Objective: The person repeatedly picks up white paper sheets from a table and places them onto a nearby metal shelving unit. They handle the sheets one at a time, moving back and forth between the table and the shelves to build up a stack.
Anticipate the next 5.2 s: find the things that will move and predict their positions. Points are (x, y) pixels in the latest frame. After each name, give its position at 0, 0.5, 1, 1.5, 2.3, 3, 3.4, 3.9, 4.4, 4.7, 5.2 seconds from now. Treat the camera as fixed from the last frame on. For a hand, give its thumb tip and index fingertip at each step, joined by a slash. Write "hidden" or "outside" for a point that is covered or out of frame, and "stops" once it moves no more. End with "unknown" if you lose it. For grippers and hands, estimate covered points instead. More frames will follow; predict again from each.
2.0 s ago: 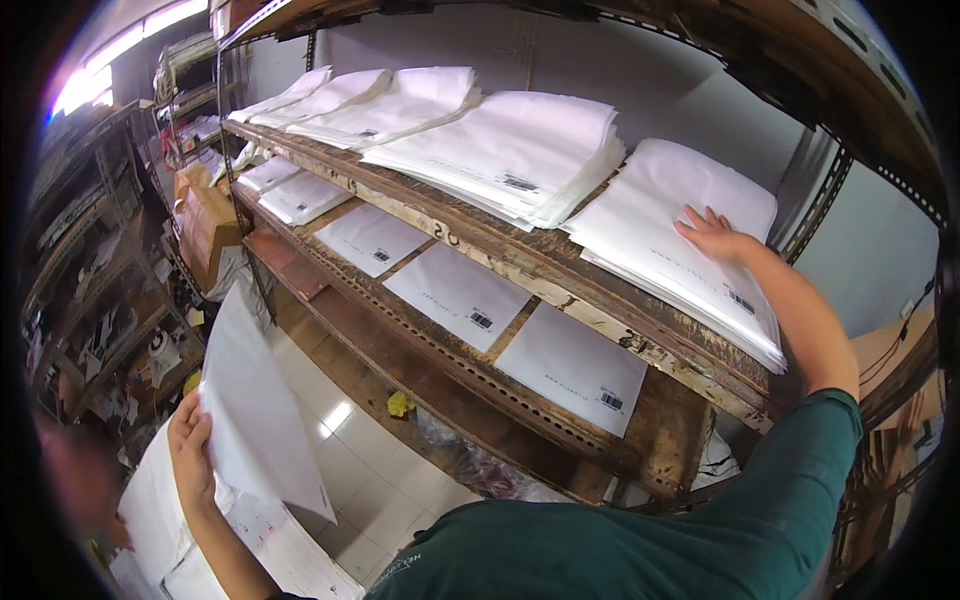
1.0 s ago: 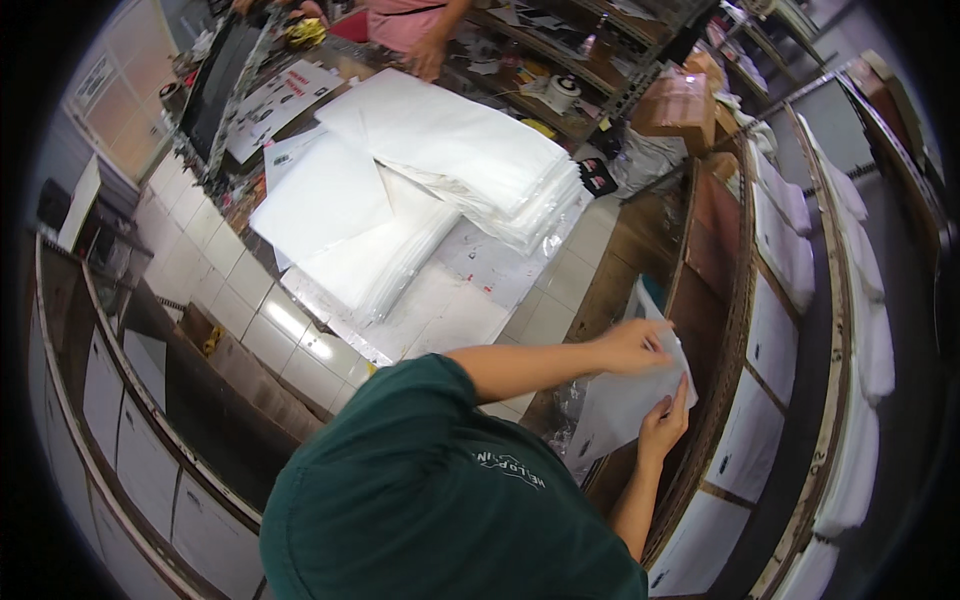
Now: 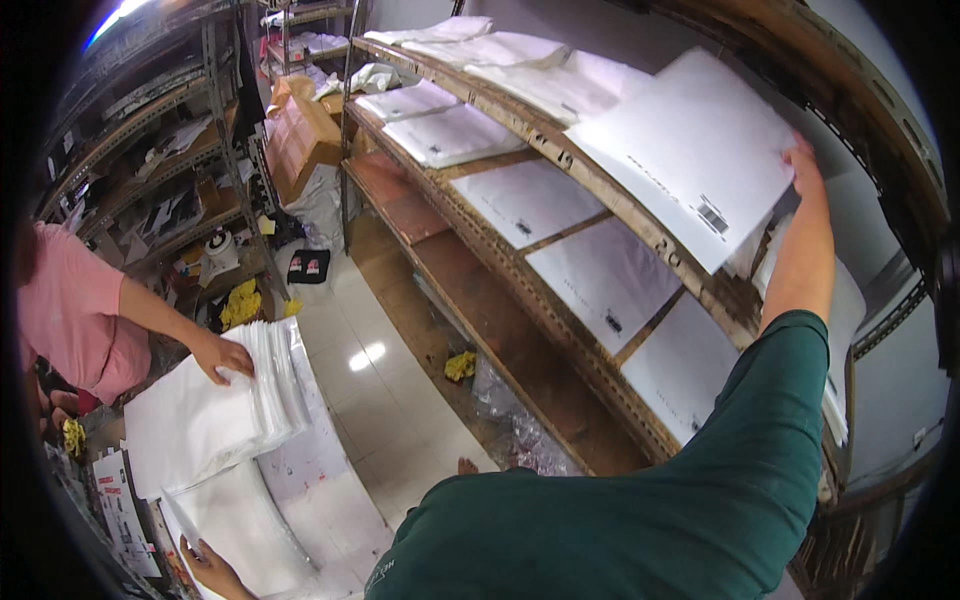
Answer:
white printed sheet: (690, 153) (686, 176) (688, 152) stops
white printed sheet: (186, 537) (239, 340) (355, 258) (346, 216) (550, 73) (567, 85) (543, 75) stops
left hand: (194, 547)/(182, 541) (226, 367)/(225, 355) (320, 238)/(324, 239) (318, 167)/(308, 160) (272, 244)/(277, 244) (299, 268)/(303, 271) (308, 264)/(313, 266) (310, 278)/(314, 277) (278, 367)/(299, 352) (264, 383)/(269, 350) (312, 363)/(310, 370)
right hand: (783, 152)/(786, 126) (762, 178)/(766, 156) (765, 126)/(758, 99) (356, 206)/(339, 181) (667, 63)/(667, 53) (666, 84)/(672, 76) (588, 107)/(592, 96) (583, 99)/(595, 90) (346, 74)/(339, 47) (356, 235)/(341, 221) (428, 323)/(427, 324)

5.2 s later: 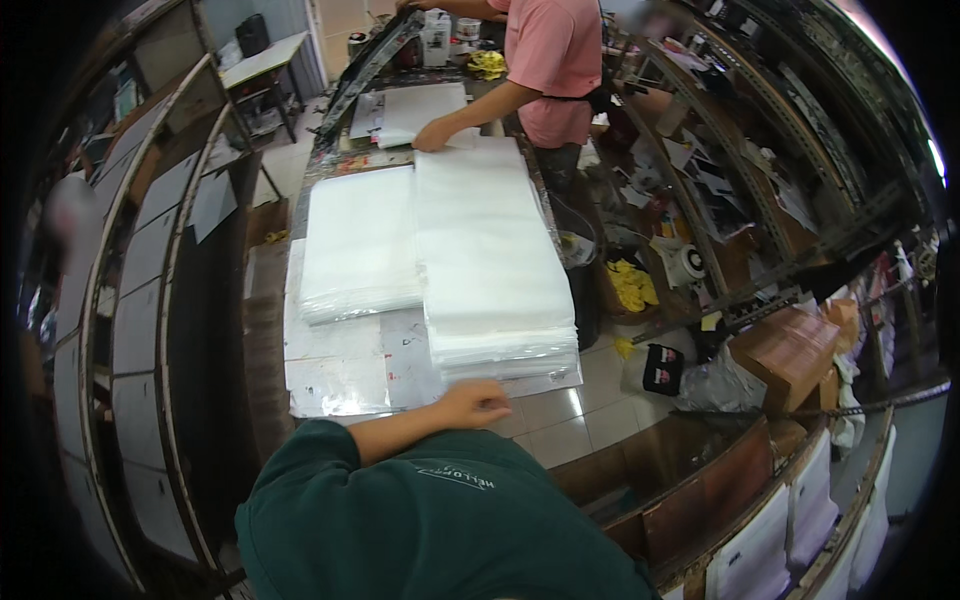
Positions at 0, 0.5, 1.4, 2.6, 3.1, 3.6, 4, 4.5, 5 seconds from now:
left hand: (506, 416)/(502, 409) (381, 402)/(372, 395) (359, 359)/(345, 360) (357, 352)/(344, 362) (345, 344)/(332, 352) (357, 341)/(342, 349) (352, 345)/(339, 354) (354, 345)/(342, 350) (341, 349)/(327, 345)
right hand: (556, 507)/(558, 504) (617, 407)/(623, 402) (587, 436)/(594, 430) (562, 457)/(571, 450) (679, 196)/(692, 178) (562, 116)/(584, 104) (492, 138)/(516, 124) (717, 114)/(733, 120) (691, 391)/(691, 382)

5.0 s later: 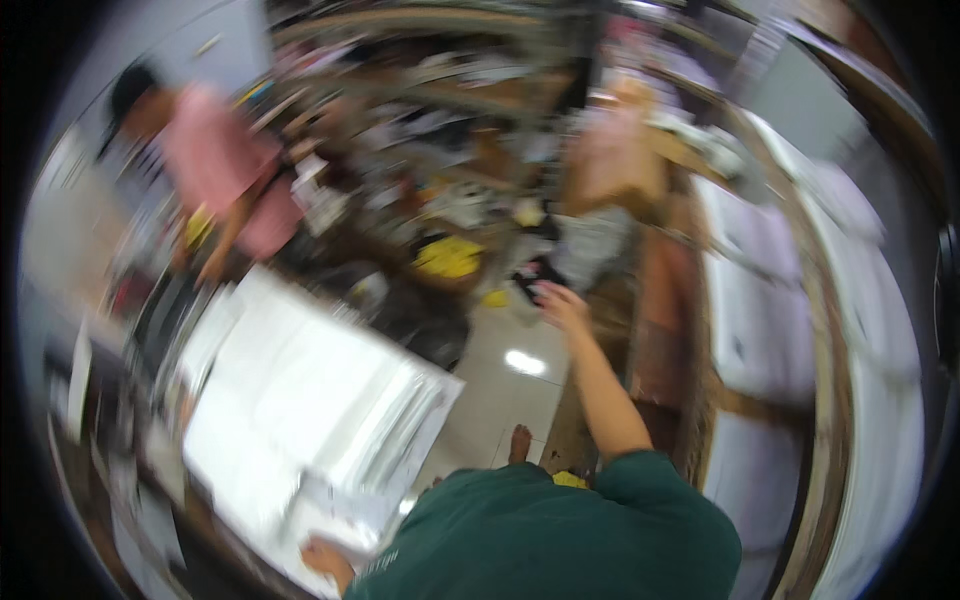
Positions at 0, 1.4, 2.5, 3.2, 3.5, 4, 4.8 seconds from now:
white printed sheet: hidden (175, 343) (260, 321) (462, 259) (510, 230) (530, 273) (502, 271)
left hand: (316, 530)/(307, 536) (331, 428)/(324, 431) (275, 347)/(269, 334) (442, 183)/(436, 172) (484, 179)/(465, 164) (438, 343)/(419, 335) (399, 397)/(377, 393)
right hand: (547, 296)/(542, 288) (541, 351)/(543, 343) (567, 351)/(566, 345) (490, 291)/(485, 260) (527, 251)/(522, 225) (568, 261)/(562, 227) (526, 255)/(513, 222)

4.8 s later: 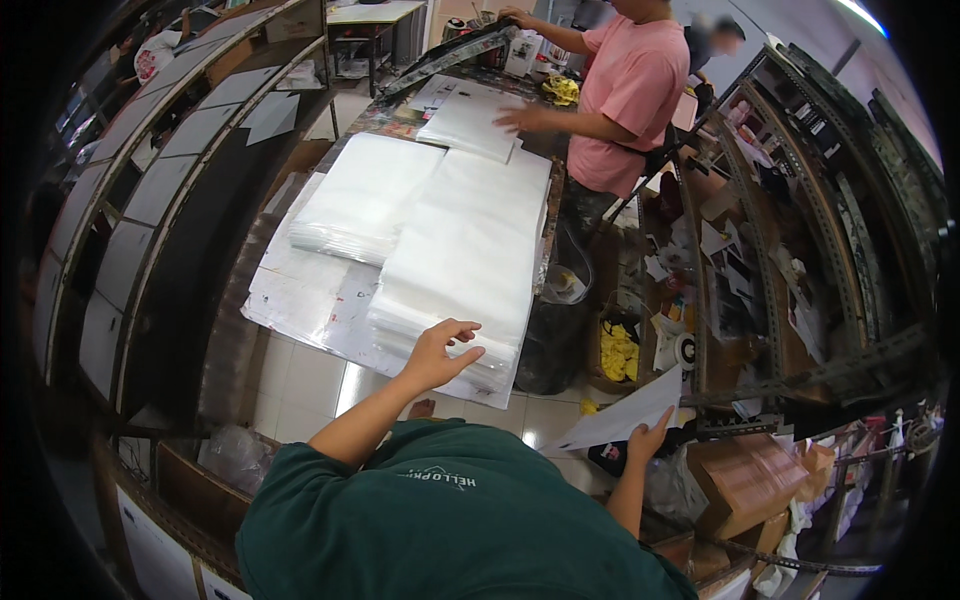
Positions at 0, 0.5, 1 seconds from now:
white printed sheet: (627, 412) (625, 419) (620, 437)
left hand: (481, 352)/(479, 328) (468, 276)/(465, 246) (453, 190)/(463, 180)
right hand: (646, 429)/(676, 406) (647, 447)/(679, 426) (640, 473)/(674, 450)

